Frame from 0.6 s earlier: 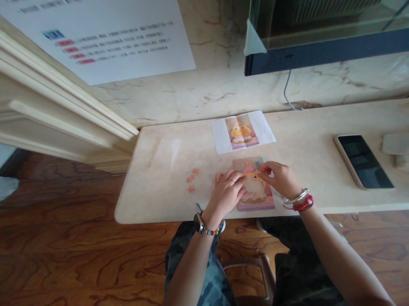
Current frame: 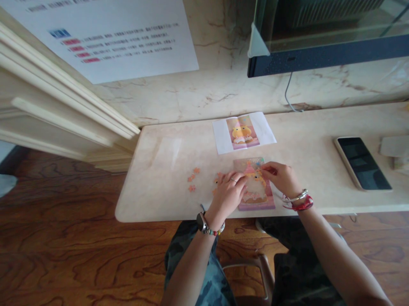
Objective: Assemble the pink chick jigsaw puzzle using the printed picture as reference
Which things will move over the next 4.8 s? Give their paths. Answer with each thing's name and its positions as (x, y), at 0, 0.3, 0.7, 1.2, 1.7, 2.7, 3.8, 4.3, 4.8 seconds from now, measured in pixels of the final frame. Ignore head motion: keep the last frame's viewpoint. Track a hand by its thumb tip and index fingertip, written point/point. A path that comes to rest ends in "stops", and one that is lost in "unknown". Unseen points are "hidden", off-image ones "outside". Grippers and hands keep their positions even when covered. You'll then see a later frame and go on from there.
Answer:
yellow jigsaw piece with dark spot: hidden hidden hidden (218, 180) (218, 180) (217, 181) (254, 174) stops
left hand: (246, 188)/(250, 181) (246, 188)/(250, 181) (246, 189)/(252, 180) (255, 194)/(259, 183) (254, 193)/(259, 183) (198, 174)/(201, 168) (222, 176)/(227, 172) stops
right hand: (263, 173)/(261, 172) (262, 173)/(260, 173) (261, 172)/(259, 175) (260, 173)/(261, 175) (259, 175)/(261, 177) (221, 184)/(218, 184) (258, 178)/(251, 175) (259, 178)/(259, 179) (258, 172)/(251, 172)

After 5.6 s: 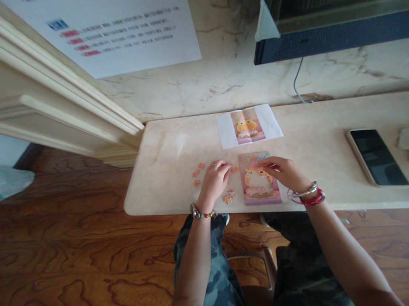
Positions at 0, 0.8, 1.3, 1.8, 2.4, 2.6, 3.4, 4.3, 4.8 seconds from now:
yellow jigsaw piece with dark spot: (261, 167) (262, 167) (256, 173) (253, 173) hidden hidden hidden hidden hidden
orange-pink jigsaw piece: hidden hidden hidden hidden (231, 192) (231, 192) (261, 177) (269, 188) (271, 187)
left hand: (230, 171)/(234, 168) (229, 171)/(234, 167) (245, 181)/(251, 176) (243, 180)/(251, 175) (203, 168)/(206, 161) (193, 168)/(194, 162) (194, 167)/(196, 162) (252, 201)/(258, 195) (254, 202)/(259, 194)
right hand: (266, 169)/(258, 167) (262, 169)/(259, 168) (259, 174)/(257, 175) (257, 175)/(254, 174) (235, 181)/(231, 183) (231, 183)/(228, 185) (263, 183)/(260, 177) (272, 194)/(268, 192) (275, 191)/(268, 185)

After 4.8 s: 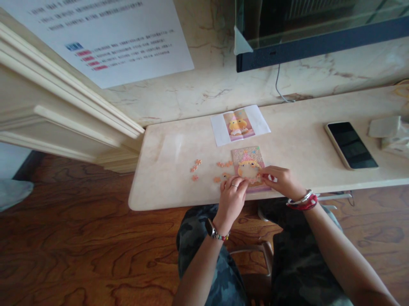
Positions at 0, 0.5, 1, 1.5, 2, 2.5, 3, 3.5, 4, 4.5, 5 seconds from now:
left hand: (246, 190)/(250, 183) (246, 191)/(252, 183) (246, 192)/(257, 180) (246, 192)/(256, 182) (246, 192)/(256, 180) (245, 192)/(257, 180) (245, 192)/(256, 181) (245, 192)/(257, 180) (248, 192)/(259, 181) (243, 192)/(254, 180) (223, 184)/(229, 171)
right hand: (263, 179)/(258, 175) (262, 176)/(258, 175) (263, 177)/(260, 175) (264, 177)/(255, 175) (265, 176)/(255, 170) (263, 176)/(259, 174) (261, 176)/(261, 178) (262, 175)/(260, 177) (269, 187)/(260, 182) (270, 186)/(259, 184) (249, 179)/(244, 177)

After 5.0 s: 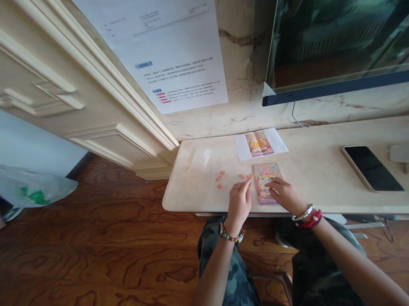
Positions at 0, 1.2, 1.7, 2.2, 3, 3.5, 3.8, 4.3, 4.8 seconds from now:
yellow jigsaw piece with chick eye: hidden (279, 179) (265, 179) (265, 179) (265, 178) (264, 177) (263, 178) (265, 177) hidden
left hand: (247, 191)/(253, 180) (242, 183)/(243, 178) (239, 188)/(238, 183) (239, 187)/(237, 184) (239, 187)/(238, 184) (259, 189)/(263, 181) (260, 188)/(264, 182) (260, 187)/(264, 180) (230, 190)/(231, 185)
right hand: (271, 190)/(265, 188) (280, 184)/(280, 181) (264, 182)/(267, 180) (267, 183)/(267, 181) (268, 179)/(267, 181) (267, 179)/(266, 180) (268, 180)/(265, 182) (271, 183)/(265, 183) (269, 187)/(263, 185)

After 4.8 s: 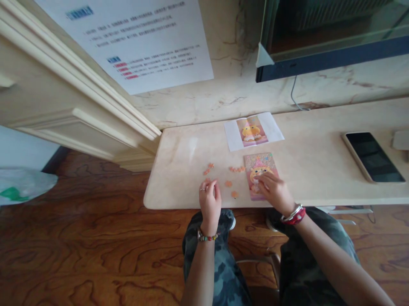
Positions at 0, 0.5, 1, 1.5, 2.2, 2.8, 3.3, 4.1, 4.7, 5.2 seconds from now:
orange jigsaw piece with dark spot: (235, 195) (235, 194) (264, 166) (261, 168) (261, 169) (261, 171) (262, 171) hidden hidden hidden
left hand: (217, 186)/(219, 180) (218, 188)/(221, 182) (240, 181)/(244, 176) (255, 180)/(261, 173) (256, 180)/(262, 173) (256, 180)/(262, 173) (258, 180)/(262, 174) (242, 178)/(249, 169) (208, 171)/(207, 167) (209, 173)/(209, 172)
right hand: (261, 183)/(254, 179) (237, 196)/(238, 196) (267, 170)/(264, 170) (266, 168)/(262, 167) (263, 171)/(259, 169) (267, 175)/(261, 173) (270, 179)/(264, 176) (270, 177)/(262, 174) (233, 172)/(230, 172) (233, 174)/(229, 172)

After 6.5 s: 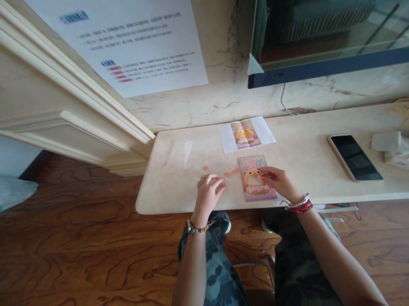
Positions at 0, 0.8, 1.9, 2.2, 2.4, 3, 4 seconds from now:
small orange jigsaw piece: (259, 172) (226, 178) hidden hidden hidden hidden hidden
plain orange jigsaw piece: (223, 185) (223, 185) (250, 181) (249, 180) (248, 180) (248, 179) hidden
left hand: (224, 187)/(223, 182) (202, 181)/(202, 178) (247, 189)/(251, 183) (247, 189)/(250, 183) (246, 189)/(250, 183) (243, 189)/(251, 182) (203, 170)/(203, 169)
right hand: (263, 178)/(258, 172) (228, 182)/(225, 181) (253, 181)/(250, 176) (251, 181)/(251, 179) (250, 180)/(251, 181) (251, 180)/(249, 180) (254, 179)/(244, 176)

